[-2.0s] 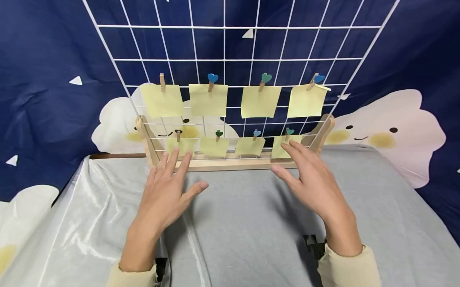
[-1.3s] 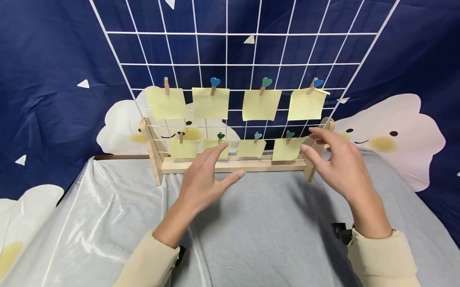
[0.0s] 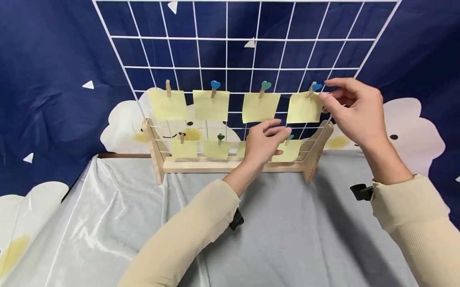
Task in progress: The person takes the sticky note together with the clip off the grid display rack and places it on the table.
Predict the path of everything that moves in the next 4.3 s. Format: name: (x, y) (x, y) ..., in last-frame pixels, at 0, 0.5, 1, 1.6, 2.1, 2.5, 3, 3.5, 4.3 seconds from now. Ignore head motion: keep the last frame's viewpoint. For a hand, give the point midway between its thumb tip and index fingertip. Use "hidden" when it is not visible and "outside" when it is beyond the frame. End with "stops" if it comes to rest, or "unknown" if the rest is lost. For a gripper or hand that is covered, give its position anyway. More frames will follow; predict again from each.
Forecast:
yellow sticky note: (305, 108) (305, 108) (306, 109) (302, 119) (280, 125) (258, 121) (227, 121) (201, 127) (162, 141)
blue heart wooden clip: (314, 88) (315, 89) (316, 89) (321, 85) (322, 93) (325, 103) (328, 116) (329, 129) (332, 149)
left hand: (292, 125) (298, 119) (300, 120) (293, 130) (272, 134) (250, 131) (220, 131) (195, 139) (157, 151)
right hand: (326, 91) (319, 85) (318, 87) (329, 82) (331, 89) (334, 100) (338, 111) (339, 127) (341, 144)

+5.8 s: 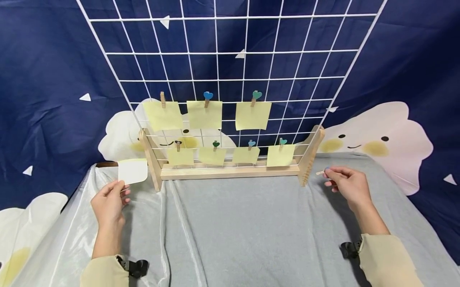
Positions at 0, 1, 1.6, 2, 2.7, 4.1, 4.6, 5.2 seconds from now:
yellow sticky note: (133, 171) (133, 176) (139, 179) (139, 179) (139, 181) (136, 182) stops
blue heart wooden clip: (322, 173) (323, 180) (322, 183) stops
left hand: (130, 180) (129, 184) (133, 185) (132, 186) (130, 183) (173, 167) (197, 164) (209, 157)
right hand: (331, 169) (331, 178) (331, 182) (330, 183) (330, 175) (319, 150) (310, 141) (300, 133)

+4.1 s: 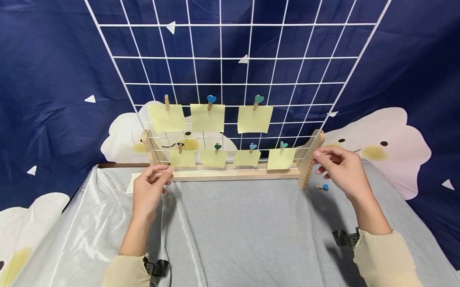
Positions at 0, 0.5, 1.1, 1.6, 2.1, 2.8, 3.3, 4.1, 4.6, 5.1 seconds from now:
yellow sticky note: (254, 119) (254, 119) (254, 119) (254, 119) (254, 119) (254, 119) (252, 120) (253, 121) (251, 125) (232, 131)
green heart wooden clip: (258, 101) (258, 101) (258, 101) (258, 101) (258, 101) (258, 101) (258, 100) (257, 104) (258, 102) (270, 109)
left hand: (175, 168) (199, 166) (211, 160) (223, 151) (237, 143) (247, 134) (248, 130) (247, 132) (245, 137) (224, 143)
right hand: (320, 153) (310, 145) (301, 136) (289, 121) (280, 111) (267, 98) (261, 98) (263, 101) (266, 97) (280, 104)

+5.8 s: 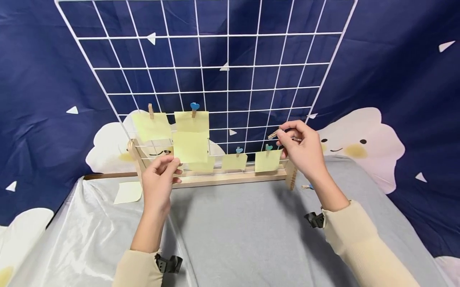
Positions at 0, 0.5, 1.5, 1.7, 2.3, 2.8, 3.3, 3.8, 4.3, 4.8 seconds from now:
yellow sticky note: (191, 147) (170, 160) (127, 189) (121, 195) (123, 204) (121, 210) (121, 214) stops
green heart wooden clip: (274, 135) (286, 145) (304, 176) (305, 181) (306, 186) (307, 192) (307, 193) (305, 198) stops
left hand: (184, 159) (164, 171) (120, 201) (116, 207) (118, 216) (117, 220) (119, 223) stops
right hand: (283, 131) (297, 142) (316, 174) (317, 178) (317, 184) (316, 190) (317, 191) (315, 195) (315, 194) (318, 185)

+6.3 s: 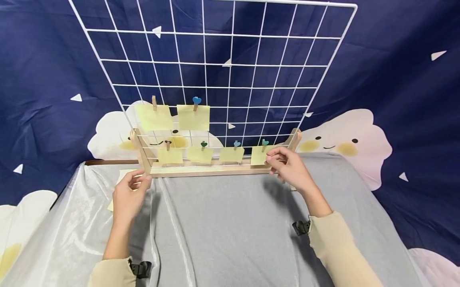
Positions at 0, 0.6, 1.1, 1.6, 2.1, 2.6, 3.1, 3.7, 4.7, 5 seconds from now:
left hand: (153, 174) (161, 163) (170, 150) (180, 140) (188, 130) (190, 128) (188, 128) (189, 129) (187, 129) (185, 131)
right hand: (272, 157) (257, 147) (243, 134) (234, 128) (221, 118) (209, 106) (201, 100) (199, 101) (201, 100) (204, 97)

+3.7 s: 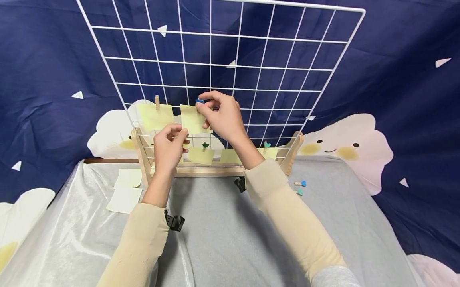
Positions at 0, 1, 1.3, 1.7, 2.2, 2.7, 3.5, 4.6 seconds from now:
yellow sticky note: (194, 120) (192, 119) (192, 121) (190, 124) (182, 133) (162, 141) (144, 152) (135, 160)
blue heart wooden clip: (200, 102) (198, 106) (201, 103) (207, 103) (217, 110) (229, 115) (252, 126) (270, 139)
left hand: (191, 129) (189, 129) (187, 131) (183, 134) (173, 141) (154, 151) (137, 162) (129, 171)
right hand: (203, 101) (204, 101) (208, 98) (215, 98) (227, 104) (240, 110) (263, 122) (282, 137)

